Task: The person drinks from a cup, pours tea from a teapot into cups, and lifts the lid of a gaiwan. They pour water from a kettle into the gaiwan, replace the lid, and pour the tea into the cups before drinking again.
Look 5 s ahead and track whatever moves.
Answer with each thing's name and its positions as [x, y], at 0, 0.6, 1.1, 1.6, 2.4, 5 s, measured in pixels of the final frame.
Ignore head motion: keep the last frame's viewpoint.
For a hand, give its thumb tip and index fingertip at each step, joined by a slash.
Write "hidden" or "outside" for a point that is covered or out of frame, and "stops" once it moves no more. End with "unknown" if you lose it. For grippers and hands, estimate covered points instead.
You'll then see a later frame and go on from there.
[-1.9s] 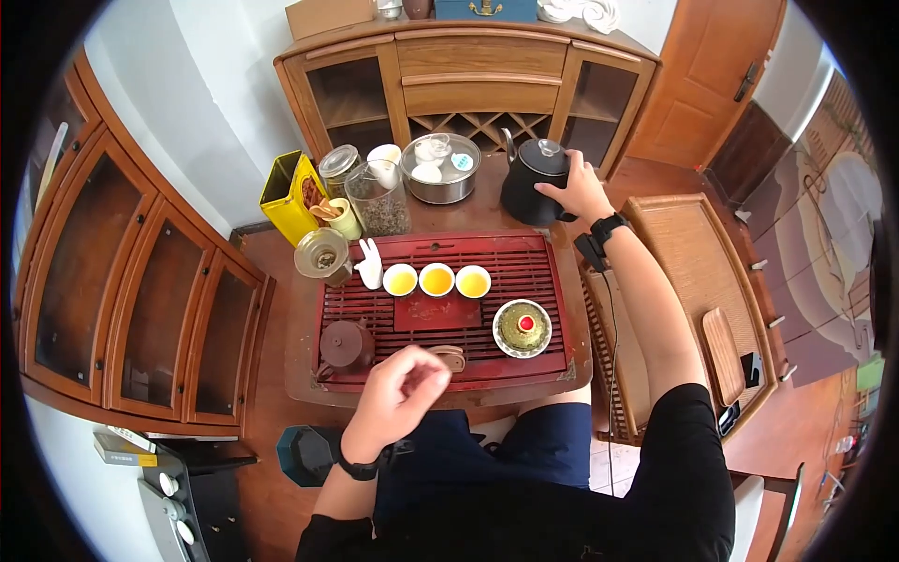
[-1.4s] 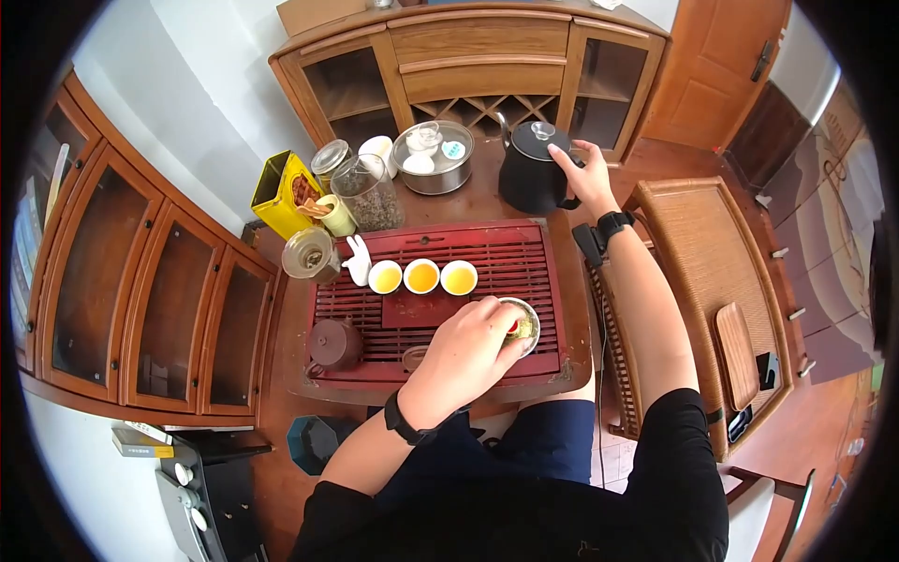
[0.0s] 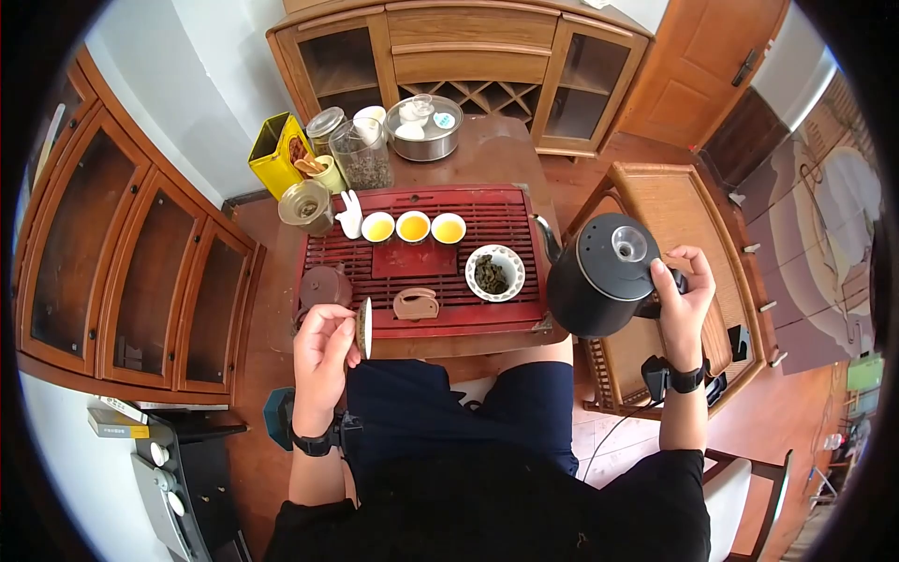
black gooseneck kettle: [601, 275] [592, 289] [583, 285] [580, 286] [579, 289] [583, 283]
right hand: [654, 262]/[668, 254] [624, 276]/[644, 260] [609, 272]/[631, 254] [605, 270]/[626, 252] [604, 276]/[626, 256] [610, 272]/[633, 248]

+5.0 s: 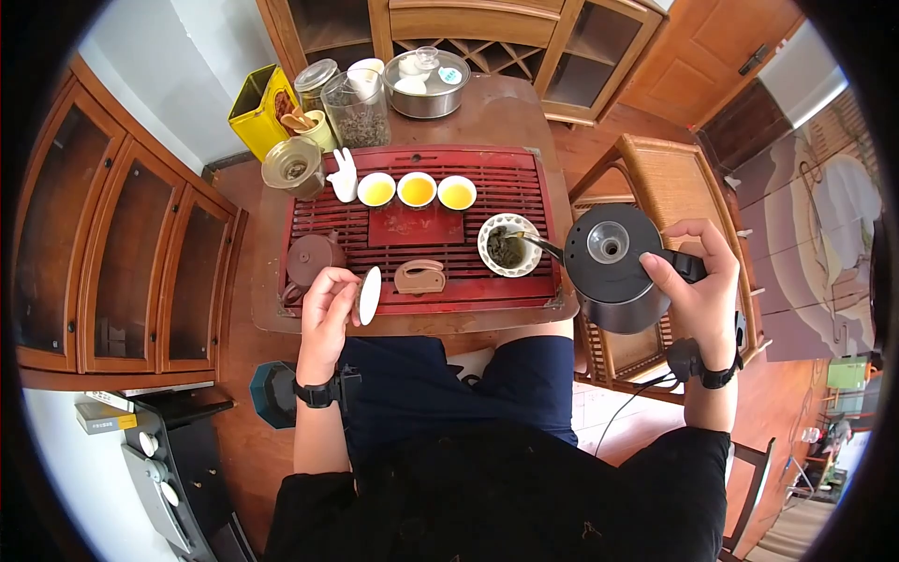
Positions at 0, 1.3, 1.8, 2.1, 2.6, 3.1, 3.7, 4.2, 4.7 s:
black gooseneck kettle: [615, 266] [614, 262] [614, 269] [620, 272] [623, 268] [627, 260] [643, 151] [555, 86] [523, 92]
right hand: [647, 258]/[670, 234] [645, 253]/[669, 230] [644, 265]/[669, 240] [651, 265]/[676, 242] [654, 261]/[678, 239] [681, 258]/[699, 252] [694, 146]/[705, 161] [588, 69]/[605, 84] [548, 73]/[566, 86]

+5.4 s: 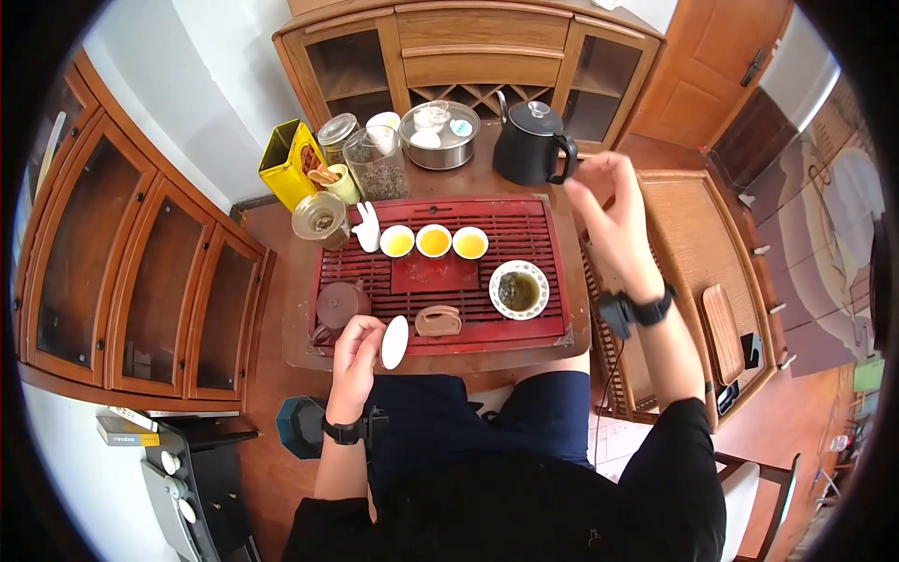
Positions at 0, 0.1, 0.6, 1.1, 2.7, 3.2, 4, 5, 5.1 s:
patterned gaiwan lid with red knob: [395, 341] [396, 346] [477, 381] [494, 385] [514, 290] stops
small white teacup: [398, 242] [398, 242] [398, 242] [398, 242] [398, 242] [398, 242] [397, 243] [404, 272] [418, 313]
left hand: [377, 331]/[384, 331] [376, 333]/[386, 332] [452, 372]/[484, 359] [473, 378]/[497, 377] [433, 382]/[441, 381] [432, 378]/[441, 378] [396, 258]/[378, 216] [425, 317]/[417, 259] [446, 382]/[441, 302]
right hand: [571, 185]/[588, 165] [566, 254]/[574, 226] [467, 437]/[487, 339] [487, 413]/[497, 346] [524, 279]/[523, 280] [528, 297]/[516, 287] [523, 405]/[521, 393] [519, 400]/[518, 392] [517, 400]/[516, 391]

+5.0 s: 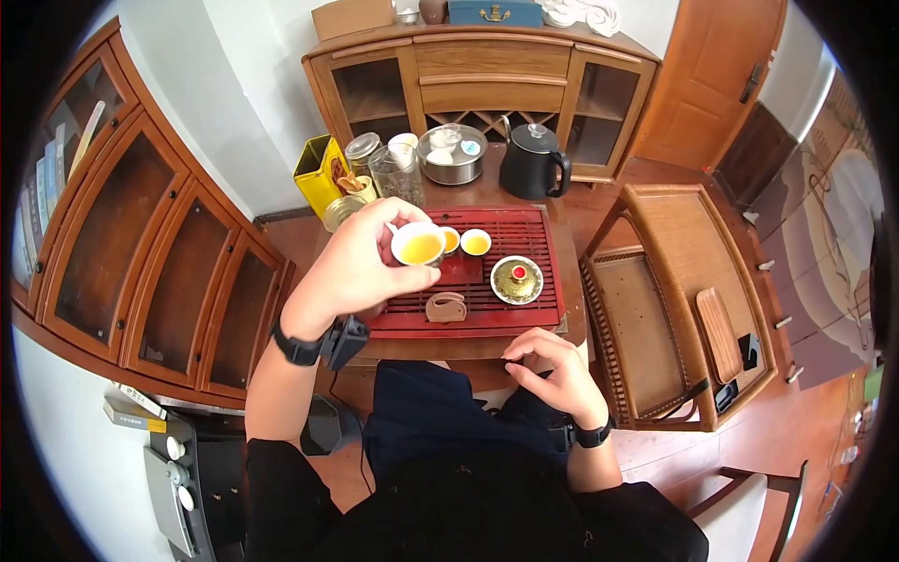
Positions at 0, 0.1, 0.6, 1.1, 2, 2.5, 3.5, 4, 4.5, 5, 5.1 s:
small white teacup: [419, 246] [427, 266] [489, 488] [484, 483] [412, 249] [412, 250] hidden hidden [413, 244] stops
small white teacup: [449, 240] [449, 240] [449, 240] [449, 240] [449, 240] [449, 240] [444, 241] [447, 238] [488, 361] [545, 505] [545, 503]
left hand: [433, 275]/[429, 232] [446, 308]/[444, 249] [499, 510]/[542, 442] [480, 525]/[538, 435] [414, 263]/[407, 242] [415, 267]/[408, 242] [444, 261]/[446, 230] [452, 259]/[449, 223] [482, 418]/[518, 335] [514, 472]/[546, 450] [524, 469]/[548, 442]

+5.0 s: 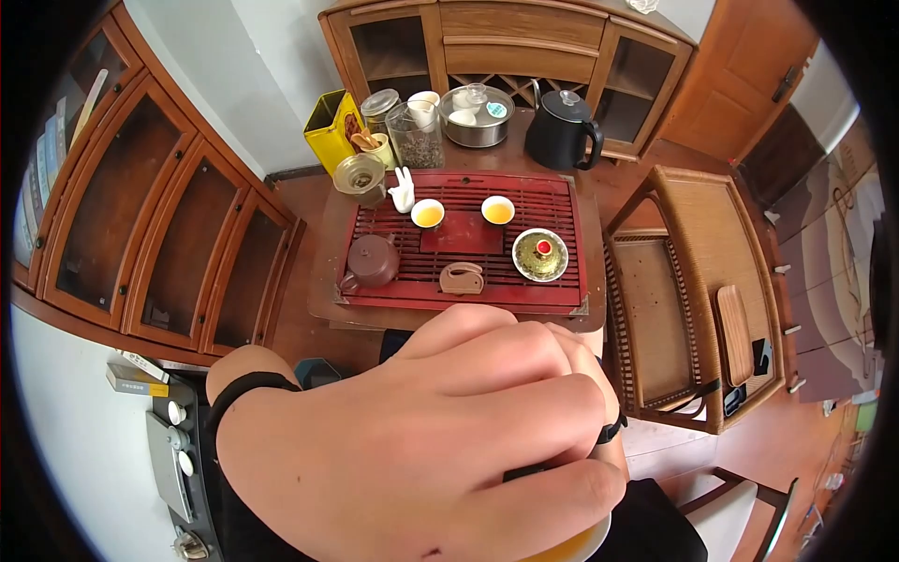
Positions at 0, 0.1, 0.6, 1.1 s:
small white teacup: [569, 541] [570, 541] [533, 359] [466, 209]
left hand: [533, 490]/[578, 481] [546, 489]/[584, 476] [513, 416]/[570, 330] [471, 231]/[470, 196]

